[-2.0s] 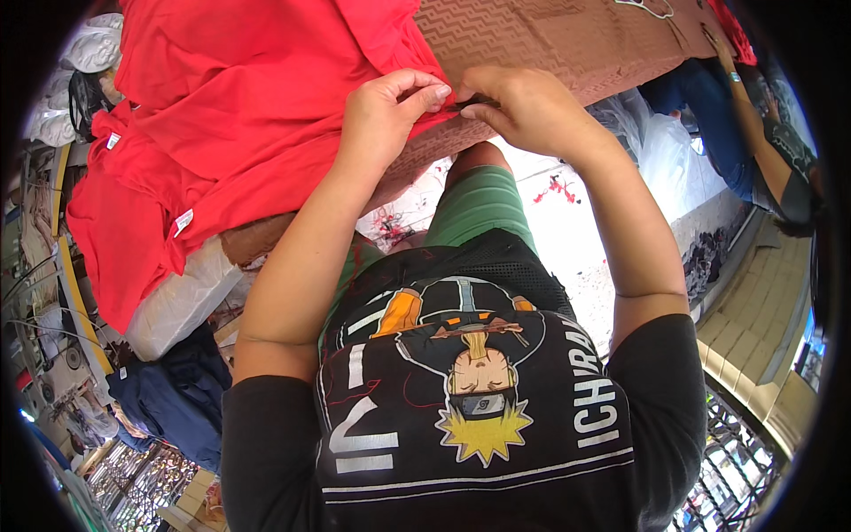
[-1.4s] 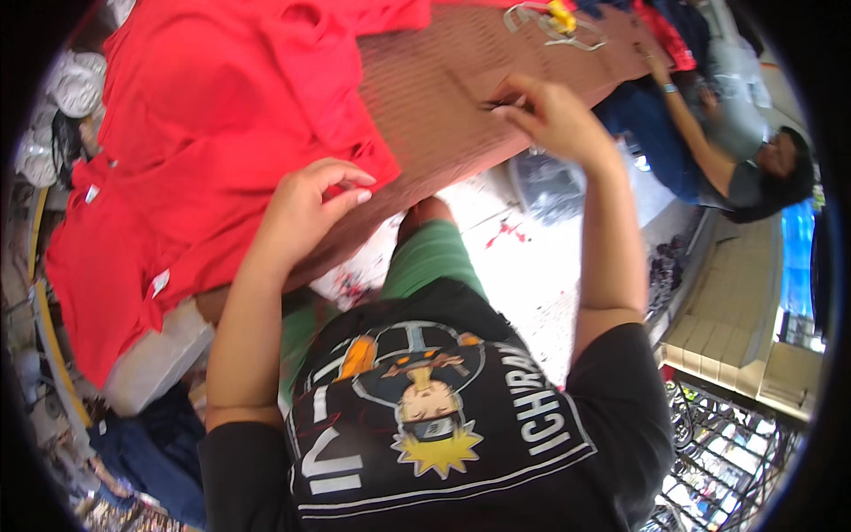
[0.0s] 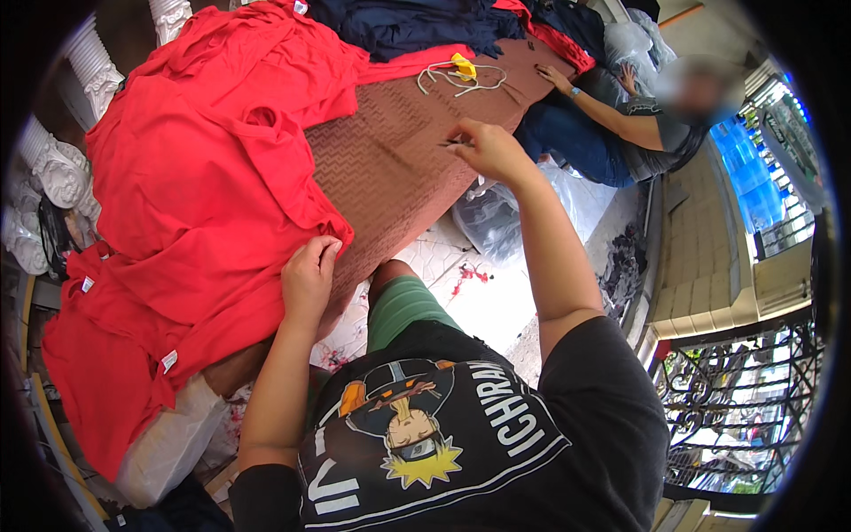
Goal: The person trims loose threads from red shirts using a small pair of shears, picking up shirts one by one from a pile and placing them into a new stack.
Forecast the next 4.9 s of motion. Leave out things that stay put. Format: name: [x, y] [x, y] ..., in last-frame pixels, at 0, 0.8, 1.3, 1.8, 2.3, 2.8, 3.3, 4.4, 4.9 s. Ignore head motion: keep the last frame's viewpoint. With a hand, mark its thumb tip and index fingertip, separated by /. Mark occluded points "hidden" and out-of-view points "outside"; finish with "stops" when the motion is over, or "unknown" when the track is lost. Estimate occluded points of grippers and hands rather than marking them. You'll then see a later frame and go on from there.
small thread shears: [457, 141] [593, 149] [579, 159] [586, 115] [568, 151] [548, 118] [500, 17] [526, 24] [523, 29]
left hand: [337, 244]/[332, 243] [358, 244]/[352, 236] outside/[657, 521] outside outside/[534, 509] [666, 530]/[662, 513] [311, 345]/[301, 294] [297, 331]/[300, 290] unknown
right hand: [452, 148]/[454, 136] [581, 143]/[592, 145] [577, 159]/[596, 134] [584, 114]/[609, 96] [562, 151]/[566, 152] [540, 109]/[539, 112] [497, 26]/[504, 13] [526, 36]/[530, 7] [525, 36]/[527, 15]

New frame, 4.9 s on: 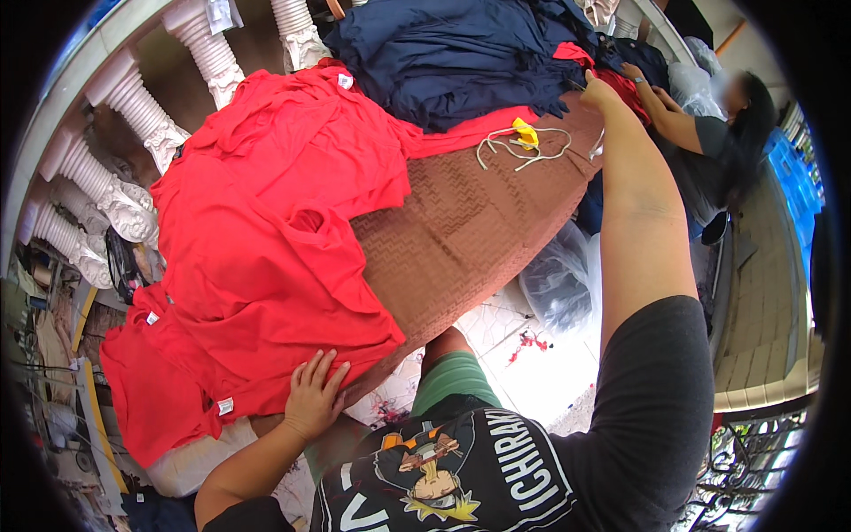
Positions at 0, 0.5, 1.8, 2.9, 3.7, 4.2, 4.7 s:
small thread shears: [581, 86] [573, 88] [440, 97] [442, 313] [393, 315] [394, 322] [394, 327]
red shirt with dark logo patch: [273, 306] [273, 306] [273, 306] [273, 306] [270, 336] [276, 341] [277, 341]
right hand: [583, 95]/[584, 69] [559, 94]/[574, 100] [451, 103]/[438, 81] [434, 321]/[413, 307] [367, 329]/[368, 328] [367, 336]/[368, 333] [380, 340]/[384, 318]

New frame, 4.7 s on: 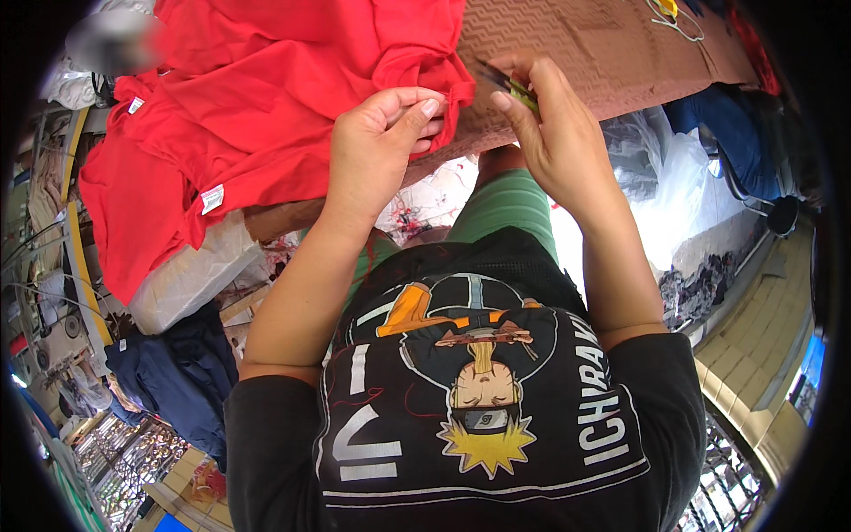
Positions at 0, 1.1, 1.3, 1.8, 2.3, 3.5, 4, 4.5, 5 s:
small thread shears: [516, 90] [557, 57] [561, 66] [538, 79] [539, 89] [650, 206] [613, 83] [543, 92] [522, 112]
red shirt with dark logo patch: [303, 104] [290, 90] [299, 93] [307, 99] [307, 97] [285, 88] [288, 94] [300, 101] [299, 100]
left hand: [433, 98]/[439, 96] [422, 99]/[429, 86] [420, 132]/[433, 127] [454, 153]/[454, 137] [470, 109]/[473, 95] [468, 93]/[469, 57] [470, 98]/[471, 65] [467, 102]/[476, 75] [483, 109]/[484, 83]
right hand: [488, 103]/[501, 75] [510, 51]/[499, 60] [526, 48]/[507, 58] [497, 73]/[489, 93] [504, 77]/[494, 94] [651, 212]/[652, 212] [589, 92]/[582, 78] [493, 90]/[493, 75] [517, 112]/[513, 91]

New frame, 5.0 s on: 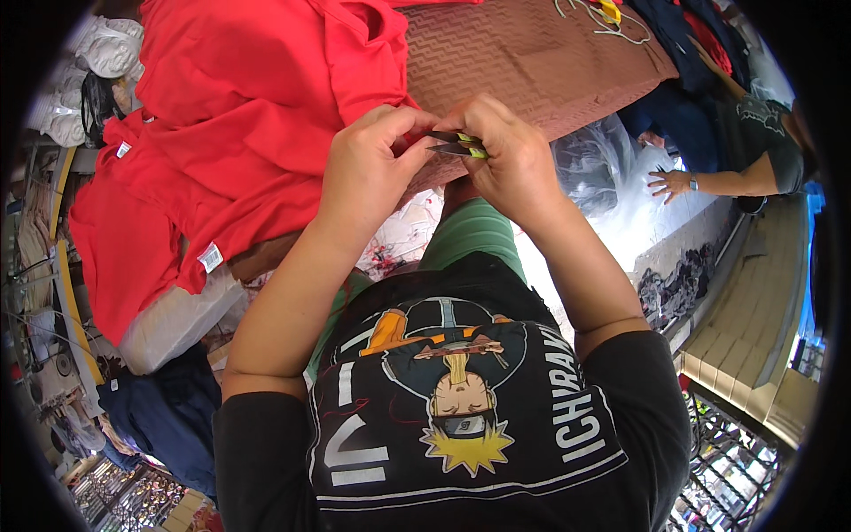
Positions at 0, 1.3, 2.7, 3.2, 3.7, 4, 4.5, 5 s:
small thread shears: [464, 145] [476, 147] [609, 222] [606, 212] [623, 172] [644, 91] [467, 120] [588, 29]
red shirt with dark logo patch: [273, 149] [269, 152] [266, 130] [266, 130] [266, 130] [266, 130] [320, 137] [368, 61]
left hand: [431, 147]/[430, 123] [427, 136]/[429, 137] [475, 246]/[484, 238] outside/[618, 531] outside unknown
right hand: [460, 145]/[453, 128] [468, 162]/[477, 138] [598, 217]/[617, 206] [598, 213]/[611, 214] [613, 179]/[625, 179] [637, 107]/[636, 98] [451, 143]/[463, 128] [569, 23]/[576, 20]

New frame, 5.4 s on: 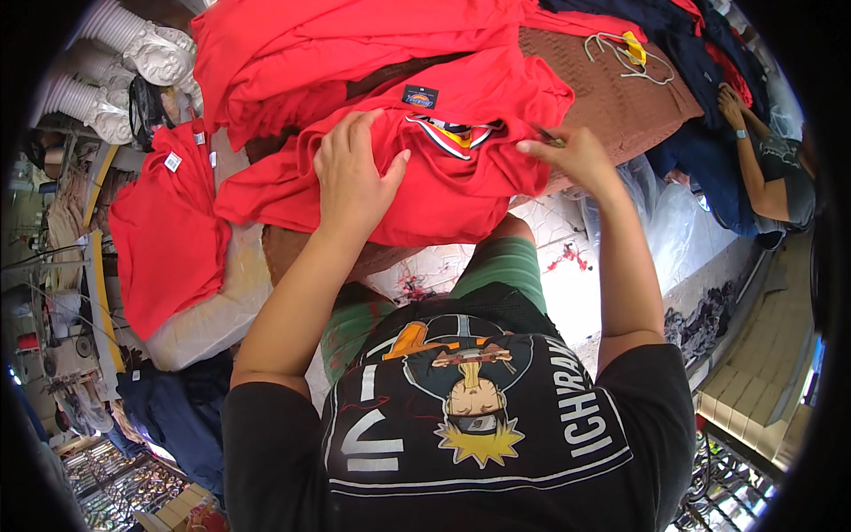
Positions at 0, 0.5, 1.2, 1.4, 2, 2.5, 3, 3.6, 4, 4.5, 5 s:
small thread shears: [552, 138] [664, 69] [517, 160] [514, 164] [506, 168] [502, 181] [512, 194] [558, 148] [446, 182] [446, 175] [442, 191]
red shirt with dark logo patch: [419, 166] [420, 128] [417, 151] [416, 155] [421, 157] [418, 161] [405, 175] [398, 185] [400, 178] [396, 169] [404, 168]
left hand: [393, 155]/[378, 113] [273, 109]/[273, 82] [466, 190]/[465, 171] [467, 186]/[466, 173] [469, 179]/[470, 175] [466, 176]/[468, 174] [326, 196]/[325, 199] [349, 200]/[342, 186] [421, 216]/[399, 166] [422, 199]/[415, 188] [409, 190]/[411, 188]
right hand: [527, 139]/[546, 140] [629, 55]/[631, 58] [497, 164]/[498, 146] [491, 167]/[499, 148] [489, 171]/[494, 168] [492, 185]/[497, 179] [503, 196]/[497, 167] [527, 148]/[522, 123] [422, 189]/[424, 182] [423, 182]/[425, 178] [444, 196]/[442, 185]

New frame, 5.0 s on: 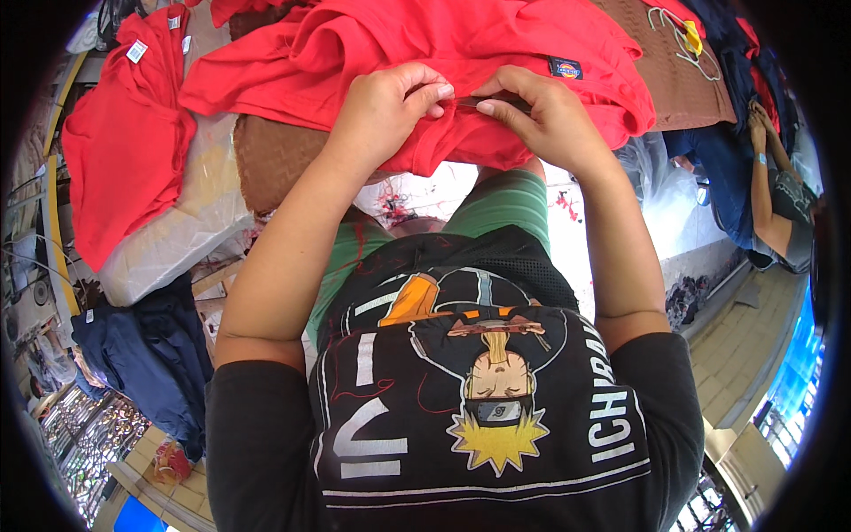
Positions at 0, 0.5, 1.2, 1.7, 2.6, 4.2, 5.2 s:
small thread shears: [484, 100] [529, 85] [496, 96] [496, 97] [509, 75] [442, 78] [493, 65]
red shirt with dark logo patch: [439, 64] [436, 79] [438, 73] [436, 70] [425, 78] [405, 63] [419, 75]
left hand: [442, 91]/[442, 89] [387, 114]/[394, 129] [430, 99]/[427, 93] [422, 81]/[427, 86] [388, 126]/[380, 129] [394, 103]/[372, 63] [401, 93]/[380, 52]
right hand: [486, 106]/[484, 94] [508, 94]/[506, 78] [480, 101]/[471, 81] [481, 110]/[490, 89] [490, 82]/[499, 65] [413, 93]/[420, 84] [447, 69]/[450, 78]

